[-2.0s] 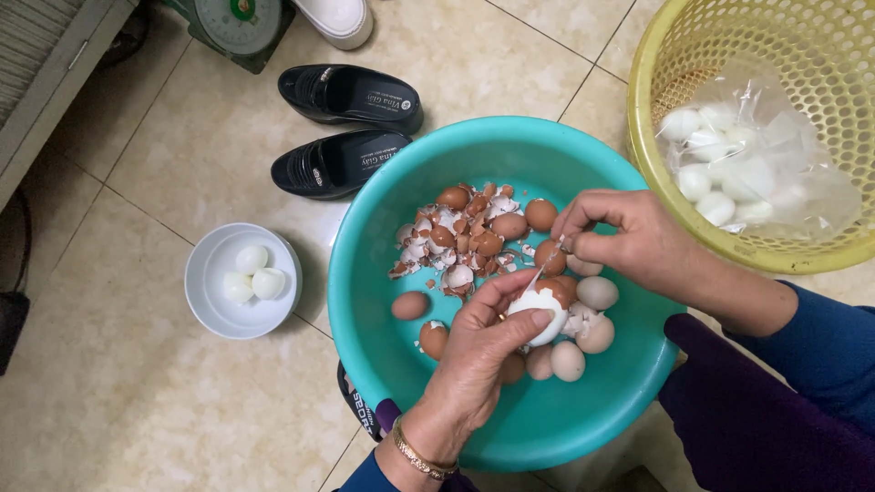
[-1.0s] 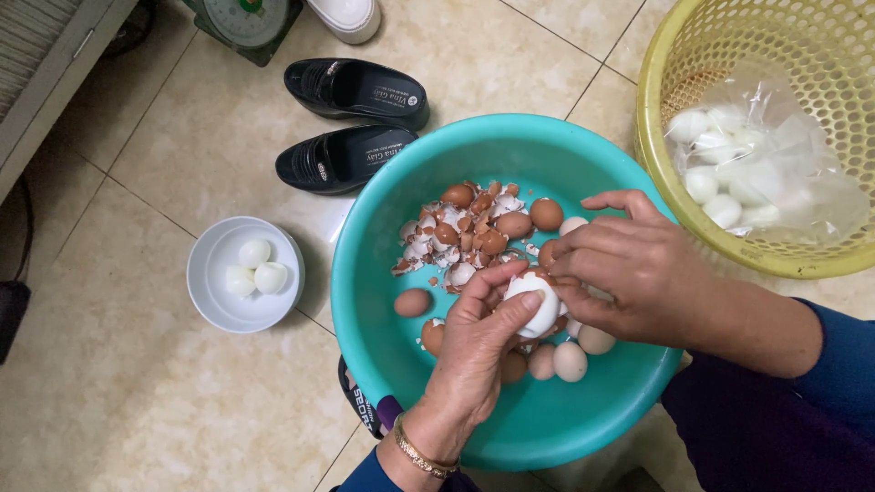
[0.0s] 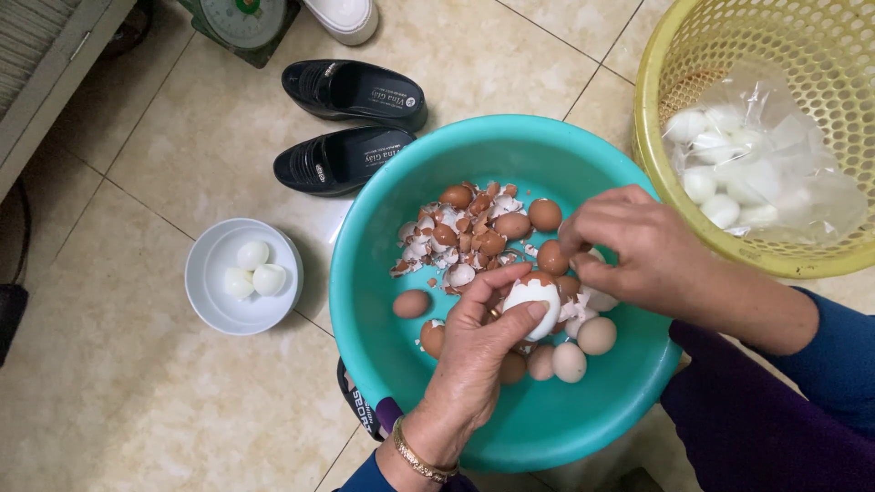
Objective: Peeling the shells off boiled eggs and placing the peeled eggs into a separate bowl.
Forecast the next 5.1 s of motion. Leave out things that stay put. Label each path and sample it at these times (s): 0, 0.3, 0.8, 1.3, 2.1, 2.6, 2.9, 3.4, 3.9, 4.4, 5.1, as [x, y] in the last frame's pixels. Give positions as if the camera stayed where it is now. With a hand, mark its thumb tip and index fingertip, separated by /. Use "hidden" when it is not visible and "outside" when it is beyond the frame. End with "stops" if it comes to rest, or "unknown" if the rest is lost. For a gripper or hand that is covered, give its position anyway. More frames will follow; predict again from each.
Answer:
partly peeled white boiled egg: [533, 306] [531, 305] [533, 307] [532, 305] [530, 298] [533, 300] [529, 298] [517, 288] [515, 289] [515, 286] [521, 290]
left hand: [535, 311]/[529, 271] [537, 311]/[529, 270] [544, 315]/[534, 276] [539, 316]/[535, 272] [547, 321]/[527, 271] [538, 319]/[530, 268] [516, 305]/[521, 262] [503, 290]/[503, 257] [515, 298]/[508, 253] [497, 284]/[509, 254] [519, 296]/[513, 263]
right hand: [584, 262]/[572, 256] [561, 282]/[551, 270] [560, 283]/[560, 275] [575, 259]/[577, 252] [577, 294]/[557, 275] [580, 292]/[574, 279] [575, 275]/[576, 272] [560, 289]/[556, 271] [562, 293]/[558, 294] [584, 265]/[585, 269] [554, 282]/[548, 266]

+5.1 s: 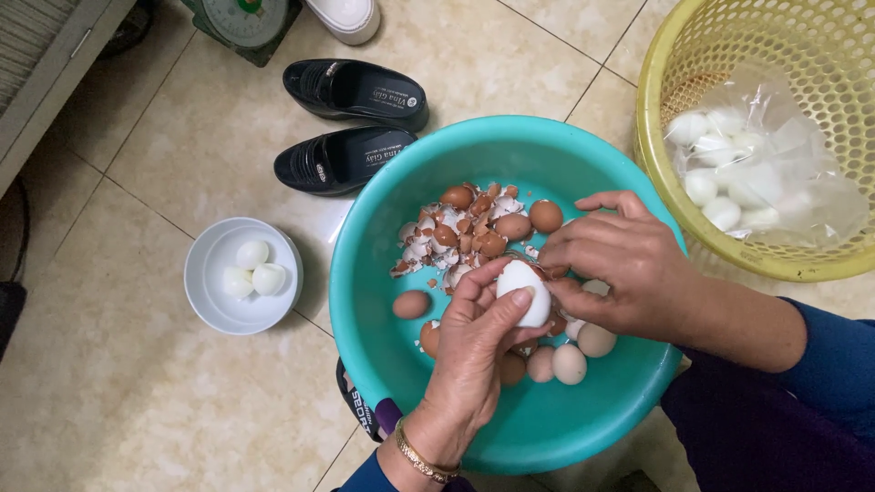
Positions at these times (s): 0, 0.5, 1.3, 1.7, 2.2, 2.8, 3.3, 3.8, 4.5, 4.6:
left hand: [520, 298]/[514, 265] [521, 303]/[515, 264] [501, 286]/[517, 262] [510, 287]/[518, 261] [506, 286]/[515, 259] [496, 287]/[507, 268] [525, 308]/[515, 257] [507, 298]/[508, 263] [523, 305]/[510, 267] [530, 308]/[513, 266]
right hand: [555, 284]/[549, 268] [561, 279]/[560, 268] [562, 279]/[559, 272] [553, 303]/[551, 292] [564, 289]/[561, 279] [557, 288]/[557, 271] [558, 295]/[563, 286] [580, 273]/[578, 263] [550, 295]/[545, 262] [551, 296]/[545, 262]

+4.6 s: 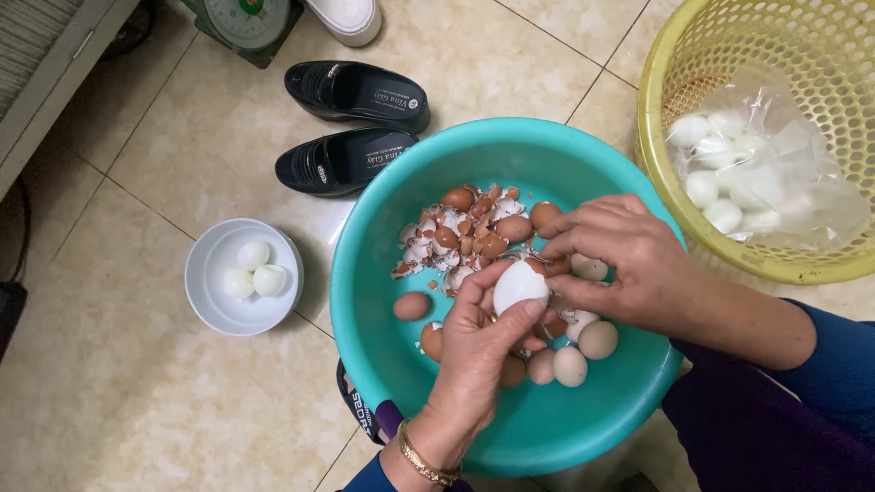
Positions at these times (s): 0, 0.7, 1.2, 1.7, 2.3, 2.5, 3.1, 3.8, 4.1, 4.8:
partly peeled white boiled egg: [521, 291] [524, 296] [509, 299] [482, 296] [488, 277] [488, 278] [473, 269] [516, 301] [526, 306] outside
left hand: [533, 308]/[517, 267] [543, 323]/[518, 268] [489, 297]/[520, 273] [455, 278]/[524, 284] [456, 269]/[520, 265] [455, 269]/[521, 262] [442, 264]/[500, 250] [513, 320]/[496, 262] [524, 332]/[516, 278] [528, 337]/[483, 268]
right hand: [555, 297]/[549, 262] [557, 292]/[549, 266] [593, 255]/[587, 244] [605, 269]/[627, 266] [522, 302]/[515, 283] [523, 303]/[516, 285] [564, 246]/[538, 204] [559, 284]/[516, 199] [554, 323]/[491, 211] outside

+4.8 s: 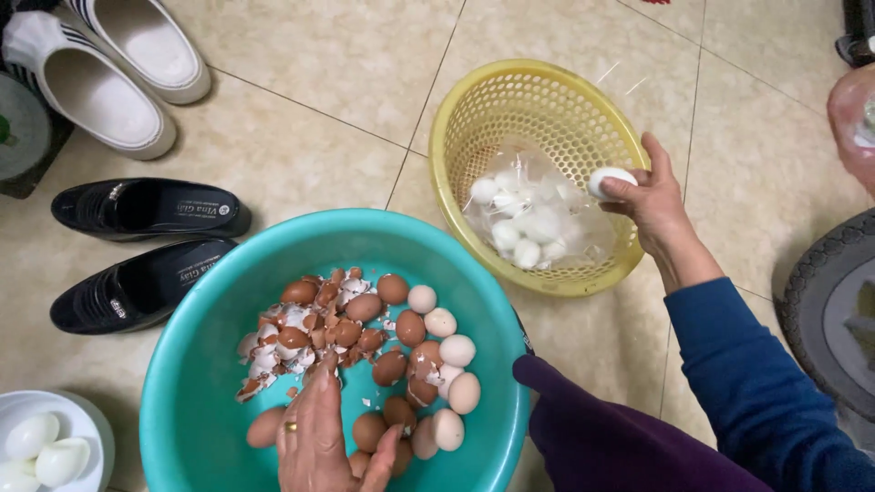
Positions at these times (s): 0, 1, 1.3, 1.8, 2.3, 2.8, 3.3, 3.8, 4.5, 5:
partly peeled white boiled egg: [612, 183] [520, 201] stops
brown boiled egg: [410, 328] [410, 328] [410, 328] [410, 328] [402, 325] [292, 404] [284, 411] [281, 414] [297, 400] [302, 403]
left hand: [398, 427]/[332, 377] [387, 429]/[334, 365] [346, 401]/[269, 352] [314, 392]/[215, 357] [330, 398]/[265, 353] [382, 392]/[319, 355] [373, 400]/[304, 355] [355, 406]/[320, 361] [349, 402]/[328, 376] [340, 398]/[338, 376]
right hand: [607, 183]/[645, 136] [564, 180]/[579, 151] [476, 231]/[460, 201] [432, 314]/[421, 314] [433, 327]/[406, 303] [372, 366]/[347, 344] [371, 361]/[339, 339] [382, 374]/[330, 333] [382, 364]/[357, 330] [385, 379]/[354, 337]

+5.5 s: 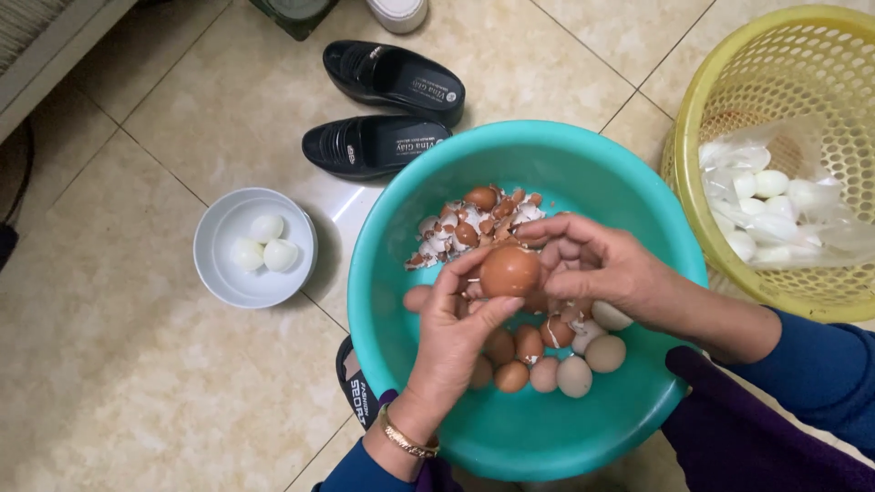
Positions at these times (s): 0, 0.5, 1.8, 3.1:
left hand: [523, 303]/[486, 243] [526, 309]/[487, 249] [532, 312]/[485, 240] [520, 320]/[501, 264]
right hand: [551, 288]/[529, 234] [550, 264]/[539, 263] [546, 246]/[538, 243] [554, 280]/[549, 269]

